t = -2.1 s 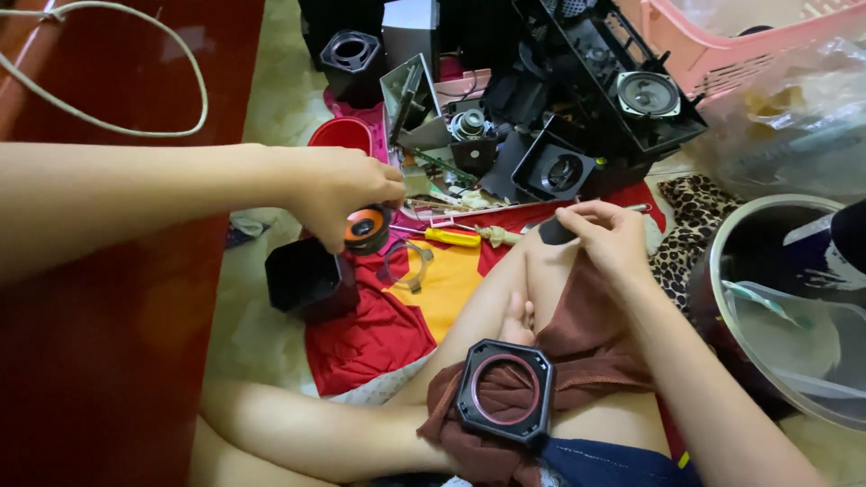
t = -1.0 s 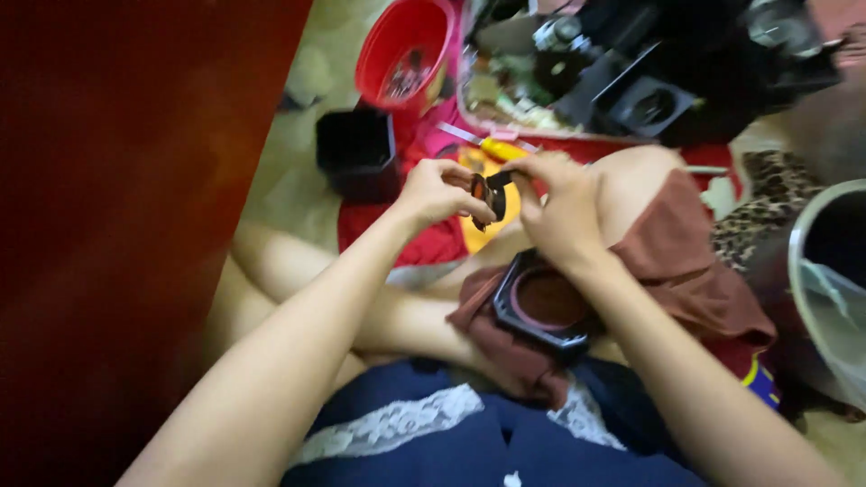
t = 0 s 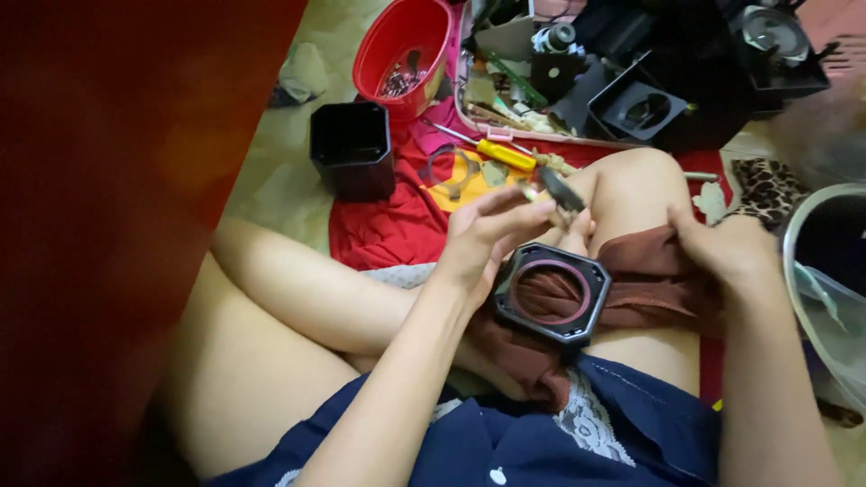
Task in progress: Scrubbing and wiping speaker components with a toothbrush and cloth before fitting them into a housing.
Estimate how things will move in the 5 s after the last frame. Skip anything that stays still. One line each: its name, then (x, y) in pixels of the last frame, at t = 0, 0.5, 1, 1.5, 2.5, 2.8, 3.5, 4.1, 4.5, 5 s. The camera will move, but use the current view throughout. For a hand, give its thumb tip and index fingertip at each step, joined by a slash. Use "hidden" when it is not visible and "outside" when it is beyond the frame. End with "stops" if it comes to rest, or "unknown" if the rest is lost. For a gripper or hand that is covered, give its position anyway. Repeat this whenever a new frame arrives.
small speaker driver with orange cone: (555, 193) (543, 217) (533, 238) (528, 240) hidden hidden (590, 255) (591, 226) (563, 197) (473, 224)
brown wiping cloth: (636, 284) (595, 234) (559, 234) (552, 231) (552, 237) (561, 238) (575, 239) (496, 355) stops
left hand: (534, 213)/(535, 195) (584, 250)/(567, 222) (588, 260)/(554, 213) (582, 261)/(550, 216) (585, 265)/(554, 219) (582, 266)/(556, 222) (583, 268)/(575, 227) (567, 238)/(588, 221) (530, 198)/(549, 188) (469, 233)/(459, 217)
right hand: (681, 211)/(721, 246) (587, 184)/(535, 186) (543, 198)/(538, 202) (559, 206)/(560, 217) (582, 189)/(582, 233) (593, 191)/(601, 237) (590, 189)/(596, 211) (735, 188)/(804, 196) (555, 154)/(553, 162) (475, 216)/(479, 208)

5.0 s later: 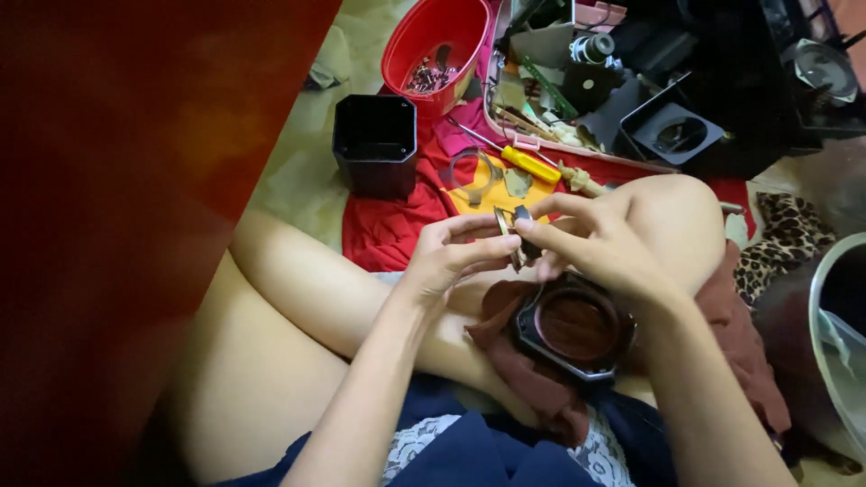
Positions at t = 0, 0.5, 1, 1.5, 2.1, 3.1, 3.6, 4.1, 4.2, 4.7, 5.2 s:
black octagonal speaker housing: (376, 142) (376, 142) (383, 143) (464, 203) (461, 208) stops
left hand: (515, 245)/(501, 225) (417, 186)/(367, 149) (417, 180)/(392, 175) (473, 258)/(458, 240) (460, 264)/(448, 237) (472, 267)/(412, 195) (454, 285)/(408, 282) (456, 296)/(416, 297) (459, 302)/(416, 299) (469, 354)/(413, 302) (453, 372)/(416, 305)
right hand: (524, 229)/(525, 220) (524, 234)/(519, 231) (530, 212)/(549, 219) (539, 217)/(529, 225) (533, 227)/(525, 225) (531, 243)/(526, 221) (531, 241)/(525, 219) (540, 241)/(529, 222) stops

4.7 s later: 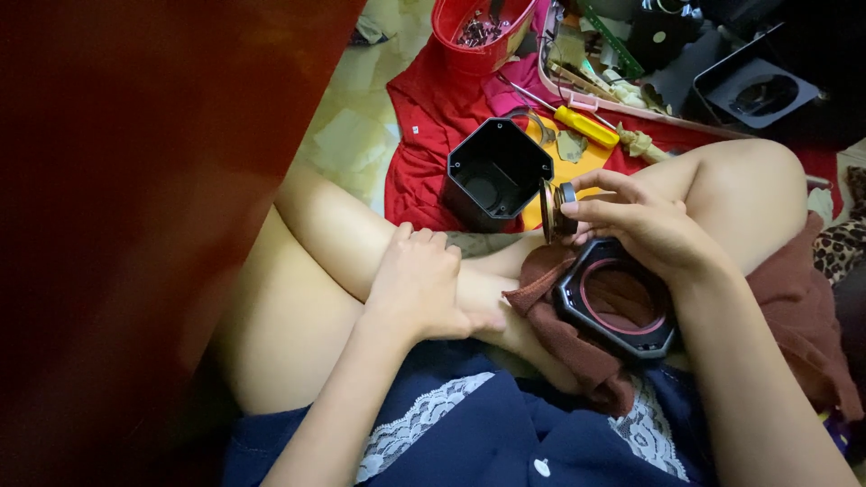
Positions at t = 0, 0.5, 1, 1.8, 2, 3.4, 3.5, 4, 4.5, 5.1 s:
small speaker driver with orange cone: (558, 211) (557, 211) (559, 201) (571, 189) (572, 174) (565, 149) (567, 146) (563, 146) stops
black octagonal speaker housing: (497, 173) (497, 173) (497, 173) (512, 158) (515, 156) (590, 115) stops
left hand: (498, 321)/(443, 266) (481, 338)/(446, 269) (490, 250)/(420, 163) (527, 212)/(470, 130) (547, 212)/(478, 122) (614, 188)/(557, 67) (612, 188)/(554, 69) (614, 191)/(558, 70) (619, 193)/(556, 73) (618, 193)/(552, 76)
right hand: (579, 208)/(568, 189) (578, 209)/(567, 189) (583, 192)/(568, 191) (585, 177)/(584, 173) (583, 181)/(598, 155) (586, 165)/(575, 139) (583, 165)/(573, 134) (582, 168)/(572, 132) (588, 166)/(574, 135) (588, 170)/(572, 139)

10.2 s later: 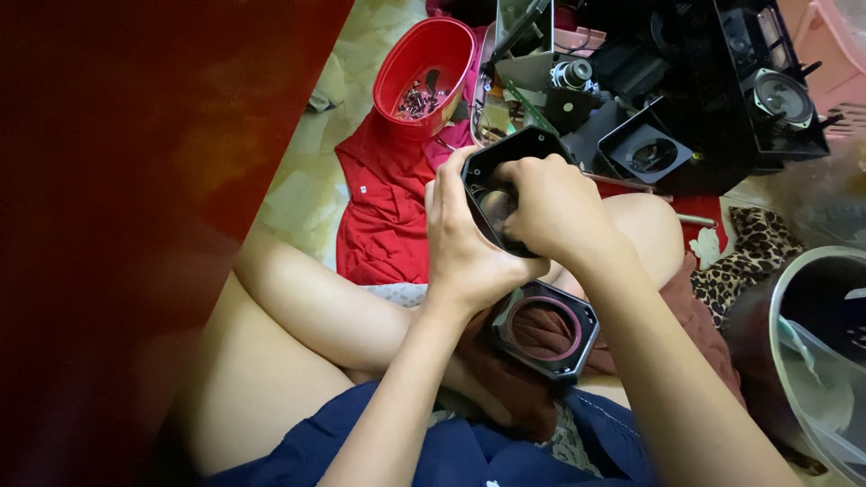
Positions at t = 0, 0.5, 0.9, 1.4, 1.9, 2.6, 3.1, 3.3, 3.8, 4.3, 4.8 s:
small speaker driver with orange cone: (495, 207) (494, 207) (490, 208) (482, 209) (491, 203) (487, 191) (489, 214) (495, 219) (504, 219) (521, 228) (561, 220)
black octagonal speaker housing: (514, 187) (513, 187) (508, 188) (499, 191) (504, 181) (505, 173) (511, 196) (524, 205) (535, 206) (542, 215) (583, 204)
left hand: (544, 243)/(483, 146) (544, 245)/(482, 147) (538, 246)/(475, 150) (528, 248)/(465, 155) (534, 237)/(462, 141) (521, 230)/(457, 127) (527, 251)/(485, 151) (539, 264)/(502, 153) (541, 269)/(514, 153) (544, 273)/(523, 157) (585, 264)/(555, 141)
right hand: (523, 223)/(504, 195) (522, 225)/(504, 193) (518, 225)/(497, 194) (509, 228)/(488, 197) (536, 185)/(535, 156) (569, 167)/(564, 159) (512, 211)/(510, 191) (511, 231)/(509, 210) (517, 247)/(521, 216) (537, 215)/(544, 185) (664, 204)/(643, 199)

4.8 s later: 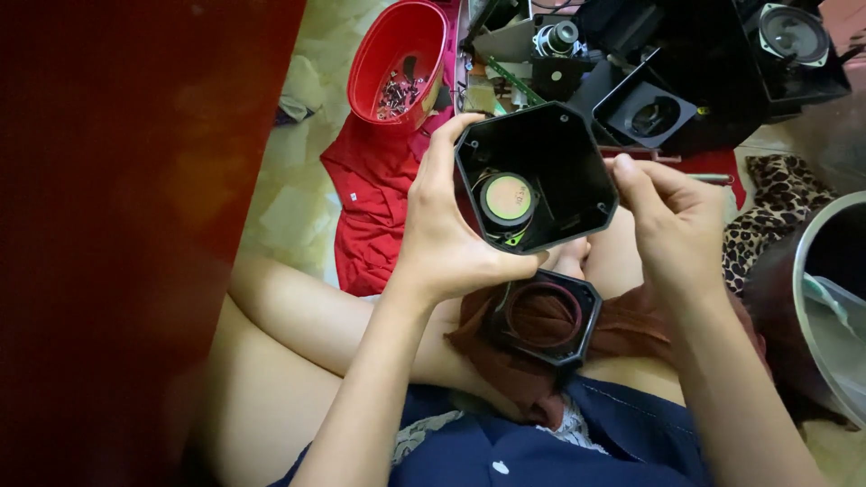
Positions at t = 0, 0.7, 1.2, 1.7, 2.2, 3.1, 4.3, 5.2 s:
small speaker driver with orange cone: (506, 199) (517, 195) (518, 196) (511, 193) (494, 212) (477, 224) stops
black octagonal speaker housing: (536, 177) (548, 175) (543, 173) (543, 175) (527, 186) (507, 201) stops
left hand: (540, 241)/(485, 116) (551, 245)/(500, 112) (549, 244)/(489, 109) (538, 248)/(495, 111) (536, 250)/(483, 126) (515, 265)/(455, 140) (521, 260)/(466, 141) (520, 261)/(464, 141)
right hand: (626, 166)/(605, 163) (620, 171)/(602, 168) (622, 168)/(606, 159) (618, 172)/(601, 171) (595, 180)/(588, 193) (581, 186)/(570, 192) stops

